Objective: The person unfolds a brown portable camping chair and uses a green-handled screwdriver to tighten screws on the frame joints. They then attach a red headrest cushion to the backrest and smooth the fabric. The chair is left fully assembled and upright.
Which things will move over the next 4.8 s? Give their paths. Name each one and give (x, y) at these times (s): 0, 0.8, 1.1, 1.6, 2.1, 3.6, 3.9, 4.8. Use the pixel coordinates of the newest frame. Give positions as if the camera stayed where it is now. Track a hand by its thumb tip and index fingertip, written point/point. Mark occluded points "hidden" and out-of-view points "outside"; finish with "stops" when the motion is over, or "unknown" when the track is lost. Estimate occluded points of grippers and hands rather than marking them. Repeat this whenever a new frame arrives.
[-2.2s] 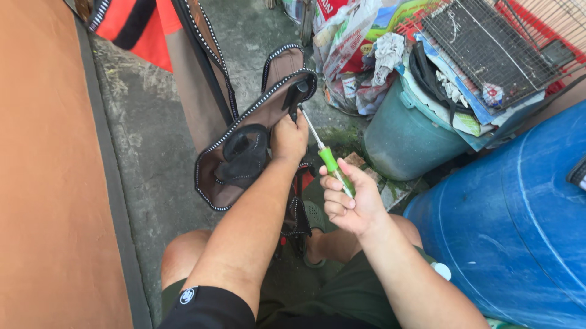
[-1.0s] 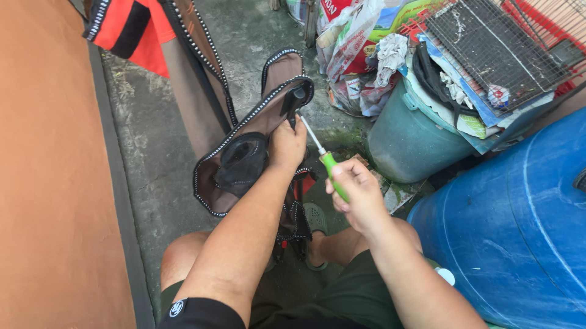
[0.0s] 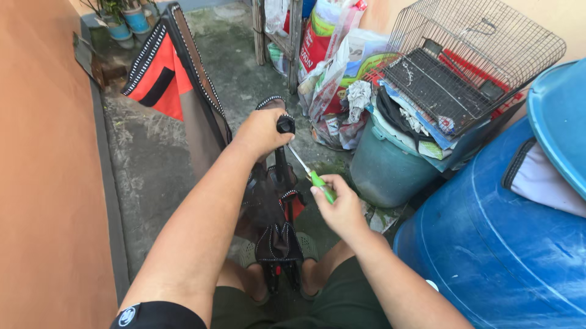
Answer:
brown folding camping chair: (259, 187) (259, 188) (260, 191) (261, 195) (259, 194) (269, 225) (270, 219) (253, 204)
green-handled screwdriver: (314, 177) (317, 178) (322, 177) (321, 182) (347, 186) (320, 128) (313, 131) (289, 126)
left hand: (291, 137)/(287, 124) (284, 144)/(278, 133) (286, 146)/(279, 136) (286, 148)/(280, 136) (278, 148)/(277, 131) (305, 175)/(295, 156) (293, 167)/(286, 147) (261, 174)/(249, 151)
right hand: (314, 190)/(321, 180) (321, 181)/(319, 183) (323, 188)/(330, 181) (320, 186)/(321, 181) (330, 196)/(338, 197) (307, 138)/(303, 126) (298, 139)/(296, 130) (269, 132)/(269, 124)

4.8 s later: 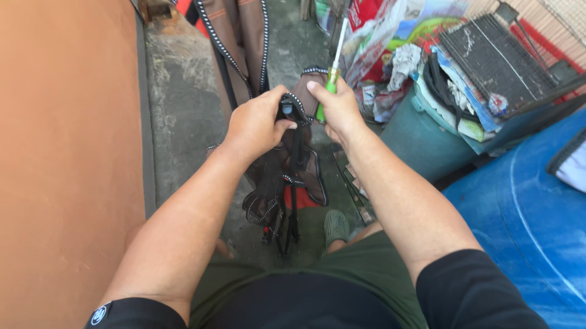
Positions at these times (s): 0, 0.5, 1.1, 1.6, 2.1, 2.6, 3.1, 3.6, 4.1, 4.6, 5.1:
brown folding camping chair: (277, 155) (282, 136) (289, 135) (286, 122) (283, 132) (266, 123) (265, 99) (270, 108) (276, 118) (277, 123) (270, 114)
green-handled screwdriver: (332, 78) (342, 95) (333, 80) (330, 65) (376, 125) (393, 138) (394, 139) (348, 191) (294, 120) (299, 124) (280, 167)
left hand: (294, 124)/(286, 96) (272, 121)/(265, 97) (287, 104)/(265, 101) (280, 74)/(271, 72) (239, 124)/(241, 131) (160, 136)/(177, 139) (140, 149)/(164, 151) (229, 162)/(204, 164) (271, 124)/(267, 101) (272, 136)/(259, 115) (278, 197)/(283, 181)
right hand: (309, 81)/(311, 72) (318, 97)/(329, 89) (310, 81)/(314, 76) (308, 66)/(313, 64) (359, 116)/(361, 109) (383, 125)/(386, 121) (384, 127)/(385, 132) (333, 190)/(338, 195) (301, 130)/(299, 111) (306, 127)/(303, 111) (277, 177)/(276, 173)

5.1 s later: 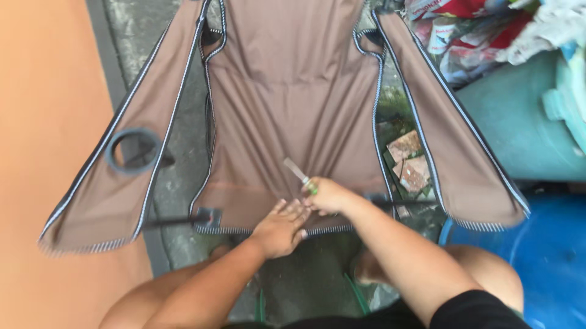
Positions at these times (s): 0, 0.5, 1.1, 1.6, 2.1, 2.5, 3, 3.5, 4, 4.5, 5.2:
brown folding camping chair: (293, 105) (301, 86) (301, 86) (301, 86) (301, 86) (301, 86) (301, 86) (301, 86) (301, 86) (301, 86) (271, 118)
green-handled screwdriver: (307, 183) (343, 242) (396, 282) outside hidden hidden hidden hidden hidden hidden hidden
red headrest cushion: hidden hidden hidden hidden hidden hidden hidden hidden outside (461, 281) (383, 244)
left hand: (307, 234)/(311, 207) (276, 246)/(267, 204) (354, 279)/(365, 230) outside unknown
right hand: (304, 201)/(300, 191) (348, 259)/(347, 240) (387, 289)/(389, 272) outside unknown

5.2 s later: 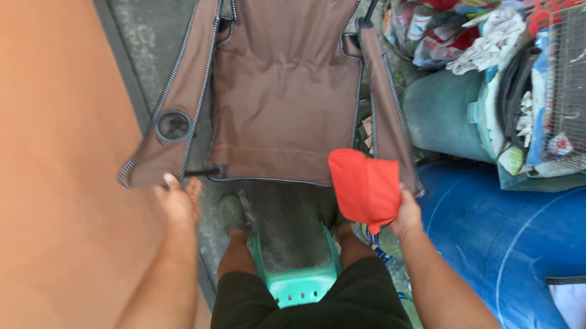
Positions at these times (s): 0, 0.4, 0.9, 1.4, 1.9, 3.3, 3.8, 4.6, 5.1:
brown folding camping chair: (286, 78) (305, 86) (324, 74) (362, 51) (368, 88) (425, 190) (330, 128) (321, 126) (407, 110)
red headrest cushion: (364, 189) (273, 254) (374, 184) (423, 106) (360, 221) (573, 251) (515, 206) (443, 90) (407, 139)
left hand: (168, 175)/(158, 185) (265, 141)/(254, 123) (380, 169)/(378, 139) (454, 70)/(439, 44) (423, 186)/(391, 176) (502, 261)/(485, 243) (391, 132)/(381, 138) (410, 118)/(419, 121) (402, 74)/(455, 87)
right hand: (401, 185)/(387, 180) (275, 240)/(278, 233) (386, 172)/(386, 159) (463, 63)/(459, 59) (377, 210)/(375, 203) outside (525, 257)/(523, 231) (471, 182)/(481, 159) (409, 182)/(417, 155)

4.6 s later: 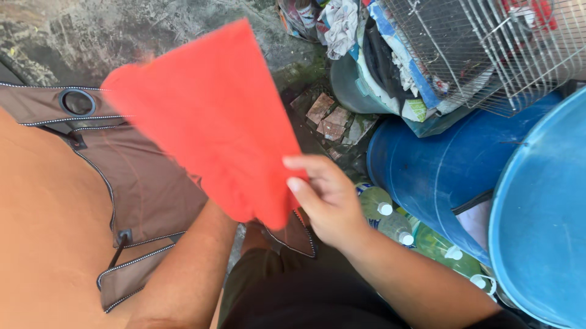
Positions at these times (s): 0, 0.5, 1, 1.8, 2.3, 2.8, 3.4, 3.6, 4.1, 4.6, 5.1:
brown folding camping chair: (160, 183) (244, 117) stops
red headrest cushion: (215, 123) (225, 169) (393, 210) (341, 121) (335, 103) (303, 108) (303, 107) (298, 105) (296, 103) stops
left hand: (251, 126)/(271, 118) (124, 162)/(217, 120) (350, 179)/(382, 148) (315, 97)/(310, 91) (306, 64)/(311, 72) (252, 93)/(292, 75) (267, 68)/(285, 66) (267, 76)/(285, 63) (239, 67)/(272, 61) (242, 61)/(273, 62) (241, 51)/(271, 59)
right hand: (293, 184)/(290, 161) (288, 176)/(281, 151) (344, 179)/(313, 204) (350, 176)/(337, 153) (330, 154)/(327, 150) (306, 161)/(305, 152) (300, 172)/(298, 164) (298, 167)/(294, 160) (295, 167)/(291, 158) (292, 171)/(286, 164) (287, 167)/(281, 161)

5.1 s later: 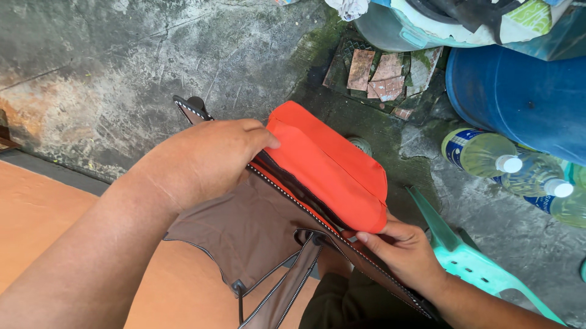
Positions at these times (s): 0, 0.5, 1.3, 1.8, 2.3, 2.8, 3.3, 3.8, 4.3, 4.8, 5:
brown folding camping chair: (247, 215) (247, 215) (251, 218) (262, 215) (274, 208) (265, 203) (262, 201) (273, 195) (244, 193) (235, 210) (241, 211)
red headrest cushion: (327, 166) (323, 175) (318, 173) (316, 178) (322, 178) (311, 168) (311, 159) (328, 155) (340, 162) (336, 176) (350, 176)
left hand: (234, 167)/(272, 142) (243, 163)/(269, 147) (230, 163)/(263, 150) (237, 176)/(267, 161) (243, 156)/(272, 145) (236, 152)/(257, 129) (224, 143)/(258, 118) (239, 145)/(254, 102) (351, 223)/(265, 157) (346, 202)/(272, 165) (345, 207)/(274, 163)
right hand: (363, 238)/(351, 233) (360, 241)/(348, 236) (353, 246)/(341, 233) (356, 249)/(342, 234) (355, 253)/(340, 246) (349, 234)/(336, 225) (320, 198)/(306, 183) (333, 174)/(310, 145) (360, 213)/(333, 135) (343, 185)/(333, 162) (343, 185)/(326, 161)

